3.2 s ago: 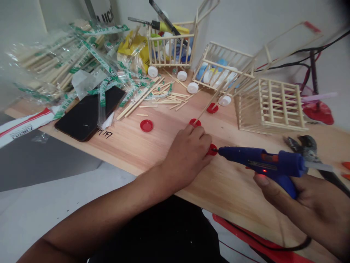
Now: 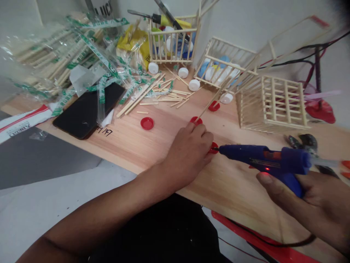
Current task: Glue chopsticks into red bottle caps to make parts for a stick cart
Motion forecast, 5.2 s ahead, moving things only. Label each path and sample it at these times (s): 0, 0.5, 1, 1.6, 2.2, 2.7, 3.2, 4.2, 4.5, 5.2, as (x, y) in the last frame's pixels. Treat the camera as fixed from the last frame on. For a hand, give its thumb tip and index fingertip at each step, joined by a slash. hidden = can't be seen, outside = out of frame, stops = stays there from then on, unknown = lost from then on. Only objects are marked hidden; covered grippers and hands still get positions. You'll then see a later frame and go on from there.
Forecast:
blue hot glue gun: (271, 160) (271, 160) (271, 158) (272, 158) (268, 158) (270, 157) (267, 156) (274, 158) (274, 158) (280, 158)
right hand: (258, 175)/(276, 200) (259, 176)/(286, 205) (257, 174)/(277, 197) (260, 174)/(277, 196) (255, 173)/(279, 199) (259, 174)/(287, 202) (255, 170)/(277, 194) (260, 176)/(283, 198) (261, 176)/(285, 201) (266, 177)/(285, 197)

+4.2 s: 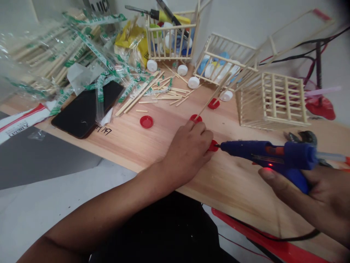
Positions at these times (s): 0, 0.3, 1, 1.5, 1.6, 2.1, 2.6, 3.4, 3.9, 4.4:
right hand: (260, 173)/(282, 195) (260, 173)/(285, 197) (265, 174)/(284, 194) (259, 170)/(287, 196) (258, 170)/(293, 200) (257, 171)/(291, 199) (260, 172)/(289, 197) (259, 171)/(291, 199) (260, 171)/(264, 175) (258, 171)/(276, 188)

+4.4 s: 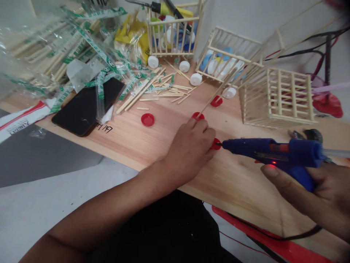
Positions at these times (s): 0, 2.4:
right hand: (263, 170)/(280, 187) (260, 167)/(289, 193)

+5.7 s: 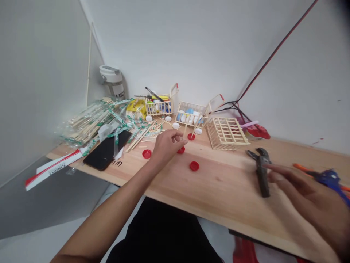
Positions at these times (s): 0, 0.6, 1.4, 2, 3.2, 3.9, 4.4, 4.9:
chopstick with red bottle cap attached: (183, 140) (192, 145) (227, 148) (220, 144) (217, 150) stops
left hand: (185, 141)/(183, 138) (193, 145)/(193, 145) (201, 158)/(203, 157) (191, 153)/(196, 154) (198, 169)/(194, 165) stops

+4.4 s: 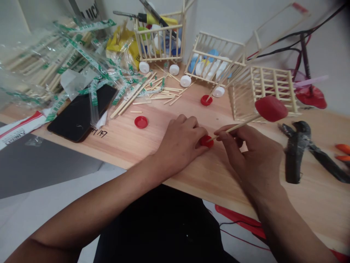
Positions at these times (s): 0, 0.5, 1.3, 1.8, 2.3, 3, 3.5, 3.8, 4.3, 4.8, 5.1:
chopstick with red bottle cap attached: (245, 122) (244, 123) (241, 124) (240, 124) (239, 124) (234, 123) (229, 125) (226, 126) (225, 125) stops
left hand: (210, 144)/(203, 141) (211, 145)/(203, 141) (211, 144)/(202, 141) (211, 145)/(202, 142) (198, 141)/(206, 133) (177, 127)/(197, 122) (177, 127)/(196, 123) (178, 128)/(198, 125) stops

